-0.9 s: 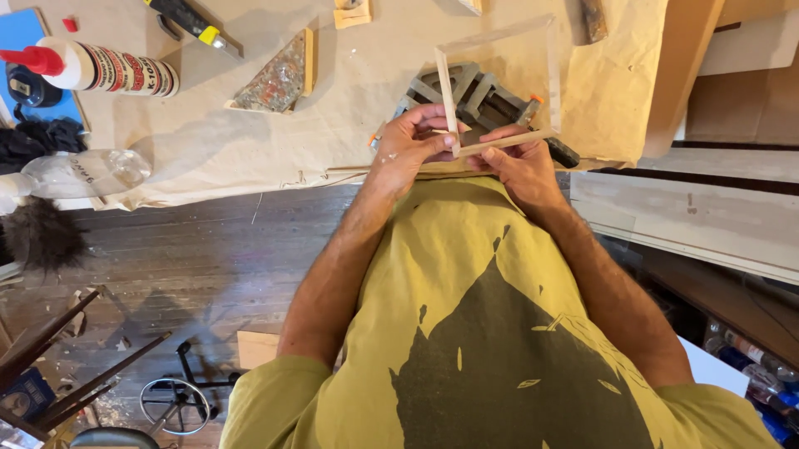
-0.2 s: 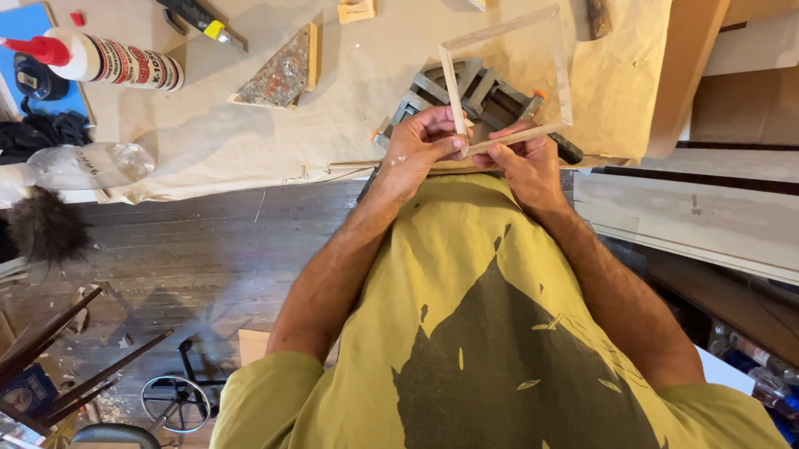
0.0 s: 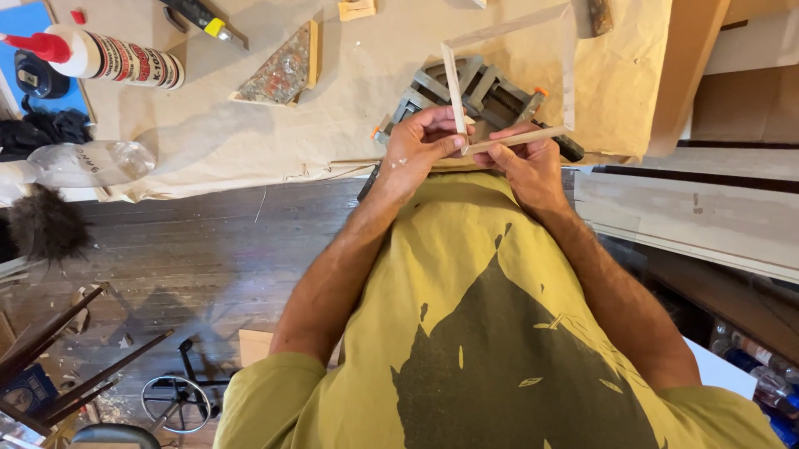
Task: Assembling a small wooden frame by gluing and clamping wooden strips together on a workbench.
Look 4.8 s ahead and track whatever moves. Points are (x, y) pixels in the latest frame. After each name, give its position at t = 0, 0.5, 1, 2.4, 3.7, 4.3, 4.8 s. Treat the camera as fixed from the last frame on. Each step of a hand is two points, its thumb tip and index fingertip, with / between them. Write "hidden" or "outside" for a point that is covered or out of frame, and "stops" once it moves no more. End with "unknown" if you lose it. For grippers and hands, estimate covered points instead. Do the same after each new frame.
small square wooden frame: (511, 79) (486, 84) (466, 97) (478, 134) (473, 128) stops
left hand: (465, 138)/(461, 110) (432, 123)/(435, 103) (417, 132)/(418, 110) (433, 155)/(431, 140) stops
right hand: (492, 145)/(493, 134) (504, 146)/(501, 129) (514, 145)/(501, 133) (527, 161)/(526, 147) (528, 140)/(521, 135) stops

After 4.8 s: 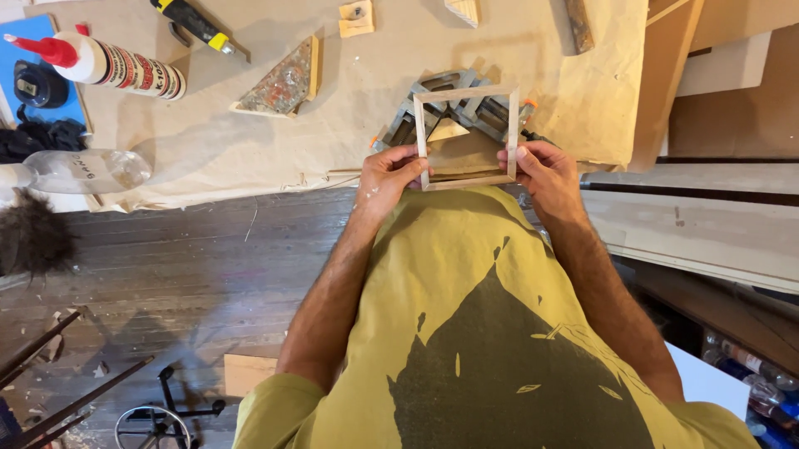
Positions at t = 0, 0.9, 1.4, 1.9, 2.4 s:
right hand: (519, 150)/(513, 145) (519, 148)/(512, 145) (518, 148)/(512, 145) (518, 148)/(512, 145) (501, 159)/(498, 141)

